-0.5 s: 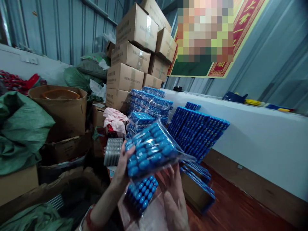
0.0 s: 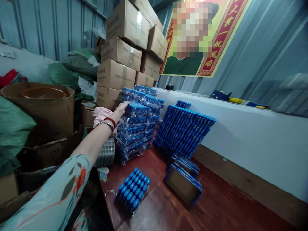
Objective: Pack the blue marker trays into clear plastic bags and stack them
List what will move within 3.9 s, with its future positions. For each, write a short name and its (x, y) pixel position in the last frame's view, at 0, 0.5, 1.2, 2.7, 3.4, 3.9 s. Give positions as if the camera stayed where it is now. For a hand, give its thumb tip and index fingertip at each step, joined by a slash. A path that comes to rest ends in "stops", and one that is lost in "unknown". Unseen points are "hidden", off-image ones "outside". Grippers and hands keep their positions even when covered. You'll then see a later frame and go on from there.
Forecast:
bagged tray of blue markers: (138, 125) (135, 109) stops
block of blue markers: (133, 189) (133, 189) (136, 187) outside outside outside
blue cardboard tray: (183, 186) (183, 186) (181, 184) (166, 219) outside outside

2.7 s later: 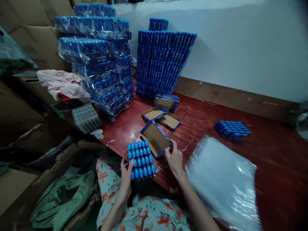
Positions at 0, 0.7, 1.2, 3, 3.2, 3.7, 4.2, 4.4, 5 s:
block of blue markers: (141, 160) (138, 166) (145, 157) (147, 156) (147, 156) (155, 162) (159, 180) stops
blue cardboard tray: (155, 139) (150, 163) (145, 163) (148, 162) (148, 162) (155, 169) hidden hidden hidden
clear plastic bag: hidden hidden hidden (220, 175) (220, 175) (220, 175) (226, 178) (225, 177) (222, 172)
left hand: (133, 160)/(126, 157) (135, 169)/(129, 160) (138, 158)/(133, 153) (133, 160)/(132, 155) (140, 147)/(135, 137) (162, 151)/(158, 141) (198, 174)/(219, 176) (203, 173)/(211, 182) unknown
right hand: (168, 148)/(169, 141) (161, 164)/(159, 158) (157, 170)/(155, 173) outside (207, 199)/(210, 204) (204, 173)/(203, 178) (207, 170)/(206, 177) (213, 169)/(210, 175) (214, 159)/(211, 159)

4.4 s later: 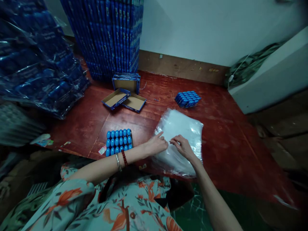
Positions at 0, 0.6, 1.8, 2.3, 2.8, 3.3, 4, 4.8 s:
block of blue markers: (119, 142) (119, 142) (119, 142) (119, 142) (119, 142) (119, 142) (119, 142) (123, 124)
blue cardboard tray: hidden hidden (129, 167) (129, 167) (129, 167) (129, 167) (129, 167) (123, 134)
clear plastic bag: (179, 141) (176, 139) (118, 127) (118, 127) (121, 126) (120, 133) (124, 162) (111, 123)
right hand: (171, 138)/(170, 143) (170, 130)/(169, 130) (135, 139)/(134, 137) (135, 138)/(136, 137) (138, 141)/(140, 135) (140, 149)/(136, 149) (143, 182)/(145, 191) (130, 99)/(136, 103)

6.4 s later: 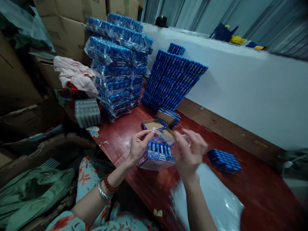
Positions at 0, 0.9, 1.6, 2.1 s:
block of blue markers: (158, 151) (153, 147) (151, 149) (152, 151)
blue cardboard tray: (156, 160) (154, 157) (149, 154) (152, 156)
clear plastic bag: (159, 149) (154, 148) (153, 151) (155, 152)
left hand: (155, 132)/(156, 132) (145, 127)/(145, 130) (152, 166)/(158, 166) (153, 174)/(163, 178)

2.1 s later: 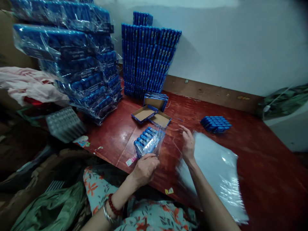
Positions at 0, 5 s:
block of blue markers: (147, 141) (20, 6)
blue cardboard tray: (149, 146) (28, 21)
clear plastic bag: (149, 142) (22, 12)
left hand: (153, 165)/(163, 165) (133, 106)/(133, 106)
right hand: (183, 132)/(178, 125) (169, 125)/(168, 124)

